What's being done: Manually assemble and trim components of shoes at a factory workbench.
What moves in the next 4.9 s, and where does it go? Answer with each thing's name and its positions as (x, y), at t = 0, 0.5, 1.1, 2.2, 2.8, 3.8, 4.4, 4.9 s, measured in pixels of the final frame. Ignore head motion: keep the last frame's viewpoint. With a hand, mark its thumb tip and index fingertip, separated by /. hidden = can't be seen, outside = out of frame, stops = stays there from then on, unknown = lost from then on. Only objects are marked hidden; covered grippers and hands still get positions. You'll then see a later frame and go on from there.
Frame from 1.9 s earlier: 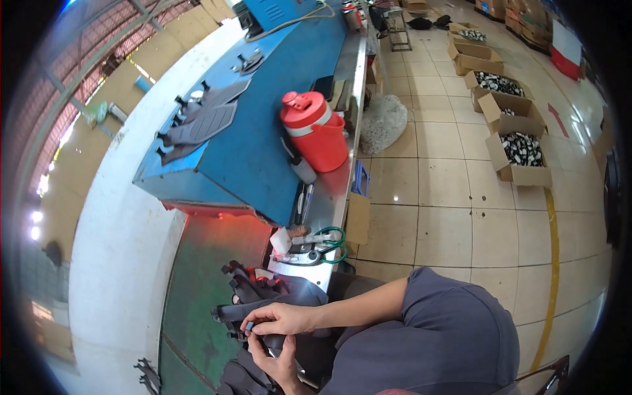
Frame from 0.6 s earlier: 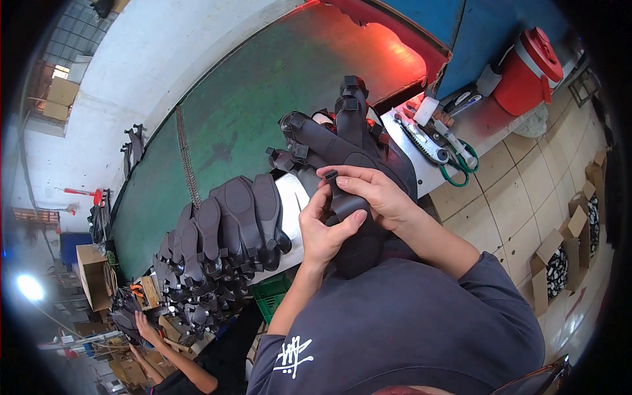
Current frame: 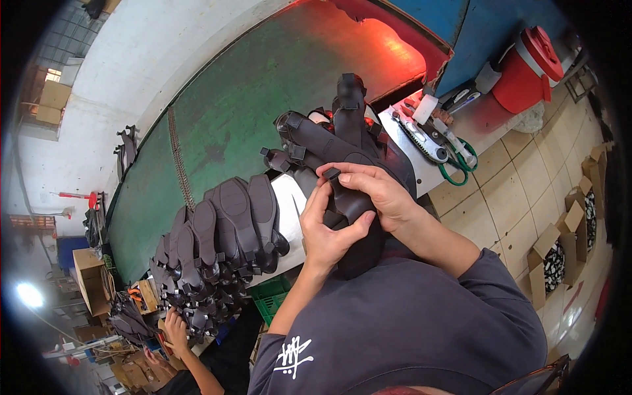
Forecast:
black high-heeled shoe sole: (355, 223) (353, 224) (348, 237) (295, 224) (317, 232) (296, 288) (314, 259) (304, 257)
black and silver utility knife: (422, 142) (422, 142) (422, 142) hidden hidden hidden (416, 150) (427, 160)
left hand: (367, 214)/(342, 183) (364, 214)/(340, 180) (333, 207)/(333, 197) (301, 214)/(239, 174) (313, 216)/(290, 176) (312, 298)/(298, 264) (321, 239)/(297, 216) (301, 223)/(270, 204)
right hand: (342, 177)/(321, 172) (334, 181)/(316, 173) (330, 194)/(309, 174) (303, 226)/(284, 191) (318, 191)/(301, 191) (389, 139)/(388, 141) (425, 155)/(410, 133) (428, 166)/(424, 125)

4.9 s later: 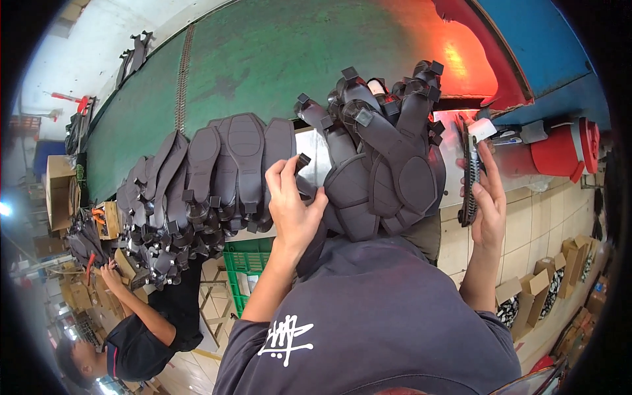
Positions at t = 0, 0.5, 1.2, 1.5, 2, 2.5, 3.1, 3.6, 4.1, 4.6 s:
black high-heeled shoe sole: (312, 229) (287, 248) (296, 248) (297, 247) (298, 246) (301, 249) stops
black and silver utility knife: (470, 180) (375, 215) (333, 224) (335, 222) (334, 221) (339, 224) stops
left hand: (319, 190)/(295, 158) (308, 233)/(297, 190) (317, 253)/(304, 217) (318, 252)/(306, 216) (319, 253)/(308, 220) (320, 259)/(311, 226) (322, 263)/(312, 234) (322, 259)/(315, 230) (323, 259)/(316, 230) (326, 263)/(315, 234)
right hand: (471, 186)/(479, 147) (363, 214)/(357, 189) (326, 235)/(307, 203) (327, 233)/(309, 201) (326, 233)/(309, 204) (329, 237)/(312, 204) (336, 239)/(314, 212) (332, 244)/(311, 212) (332, 241)/(314, 208) (335, 238)/(317, 213)

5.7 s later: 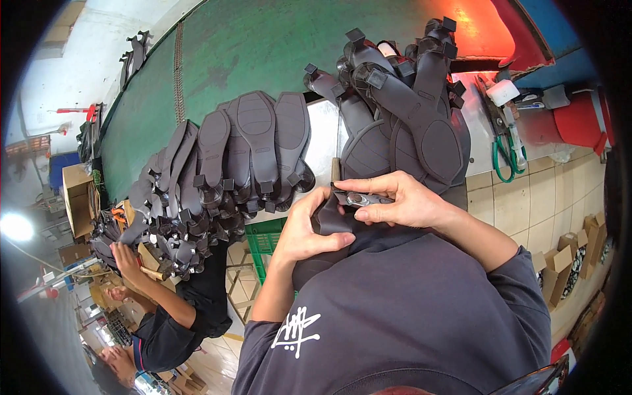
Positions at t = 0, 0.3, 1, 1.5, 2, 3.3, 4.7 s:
black high-heeled shoe sole: (326, 227) (327, 229) (313, 226) (329, 220) (314, 225) (325, 233) (339, 244)
black and silver utility knife: (365, 199) (367, 202) (420, 201) (470, 107) (478, 136) stops
wooden-handled awl: (335, 163) (335, 163) (335, 163) (335, 163) hidden (341, 208) (355, 215)
left hand: (349, 238)/(339, 208) (350, 241)/(341, 208) (334, 229)/(310, 195) (354, 234)/(332, 190) (333, 233)/(317, 189) (341, 243)/(340, 203) (355, 220)/(355, 212)
right hand: (359, 218)/(337, 183) (361, 217)/(340, 189) (420, 222)/(388, 180) (471, 111)/(483, 82) (327, 159)/(329, 147) (353, 211)/(319, 188) (367, 223)/(337, 195)

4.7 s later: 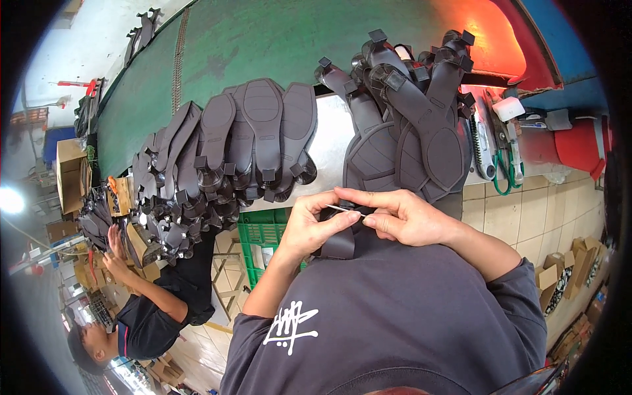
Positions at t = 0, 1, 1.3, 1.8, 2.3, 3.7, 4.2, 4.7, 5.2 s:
black high-heeled shoe sole: (338, 240) (342, 244) (342, 244) (344, 249) (340, 227) (340, 222) (336, 231) stops
black and silver utility knife: (482, 146) (482, 146) (482, 146) (482, 146) (482, 146) (478, 127) (429, 185) (371, 219) (369, 218)
wooden-handled awl: (355, 212) (362, 216) (365, 216) (365, 222) (374, 172) (333, 165) stops
left hand: (356, 216)/(356, 209) (362, 222)/(362, 215) (365, 220)/(365, 212) (366, 229)/(365, 219) (357, 250)/(362, 199) (355, 242)/(355, 211) (353, 241)/(347, 227) stops
right hand: (368, 221)/(340, 190) (373, 226)/(348, 195) (375, 224)/(349, 194) (377, 231)/(352, 206) (380, 183)/(359, 157) (474, 138)/(486, 116) (428, 204)/(415, 150) (369, 236)/(345, 204) (366, 233)/(344, 203)

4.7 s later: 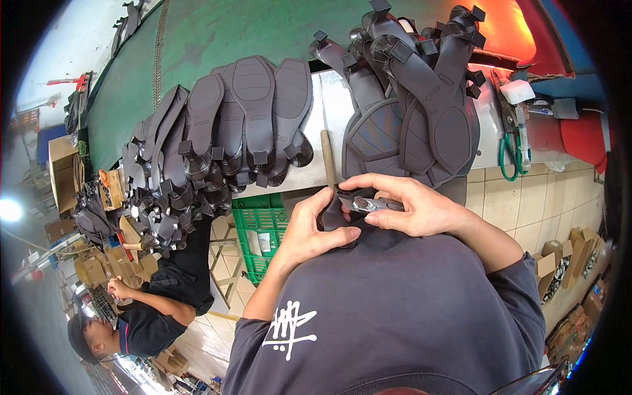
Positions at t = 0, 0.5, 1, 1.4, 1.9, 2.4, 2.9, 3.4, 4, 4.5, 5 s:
black high-heeled shoe sole: (334, 219) (334, 219) (332, 221) (330, 228) (332, 222) (331, 213) (344, 216) stops
black and silver utility knife: (373, 204) (371, 203) (371, 205) (369, 211) (360, 206) (443, 132) (388, 201) stops
left hand: (358, 233)/(344, 215) (357, 232)/(345, 213) (357, 235)/(343, 215) (353, 245)/(340, 225) (354, 235)/(348, 212) (351, 222)/(343, 212) (370, 234)/(354, 212) (370, 230)/(355, 209) (369, 231)/(355, 210) (366, 231)/(355, 208) (371, 225)/(350, 207)
right hand: (372, 223)/(345, 188) (369, 220)/(344, 187) (367, 219)/(343, 190) (369, 224)/(341, 200) (367, 216)/(340, 191) (436, 140)/(435, 93) (386, 216)/(360, 178) (378, 217)/(354, 181) (380, 216)/(357, 180) (379, 214)/(355, 184) (378, 210)/(356, 181)

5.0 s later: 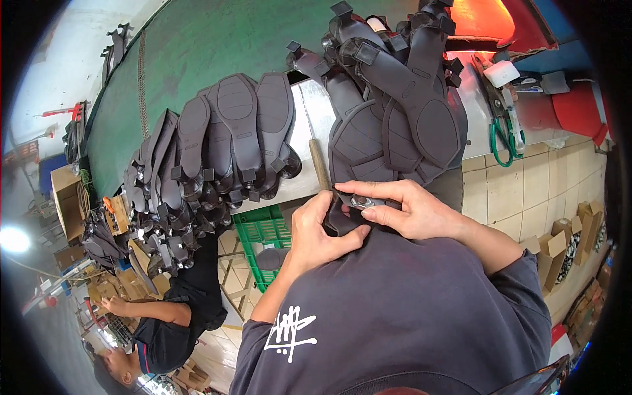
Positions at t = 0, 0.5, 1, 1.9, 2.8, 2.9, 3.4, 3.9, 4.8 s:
black high-heeled shoe sole: (339, 221) (341, 214) (320, 214) (322, 219) (305, 202) (304, 200) (309, 212) (110, 183) hidden
black and silver utility knife: (370, 202) (357, 199) (371, 180) (359, 200) (499, 122) (504, 98) (470, 86) (476, 93) (489, 115)
black high-heeled shoe sole: (411, 91) (411, 91) (411, 91) (411, 91) (411, 91) (411, 91) (411, 91) (411, 91) (379, 123)
left hand: (363, 228)/(341, 213) (360, 213)/(332, 208) (346, 223)/(332, 213) (345, 232)/(334, 213) (317, 213)/(318, 193) (314, 207)/(318, 189) (288, 174)/(310, 175) (117, 235)/(115, 236) (339, 125)/(311, 62)
right hand: (367, 214)/(342, 187) (367, 211)/(340, 183) (372, 189)/(348, 154) (357, 216)/(335, 188) (492, 121)/(485, 79) (500, 98)/(502, 68) (474, 94)/(470, 66) (472, 84)/(466, 68) (385, 136)/(393, 131)

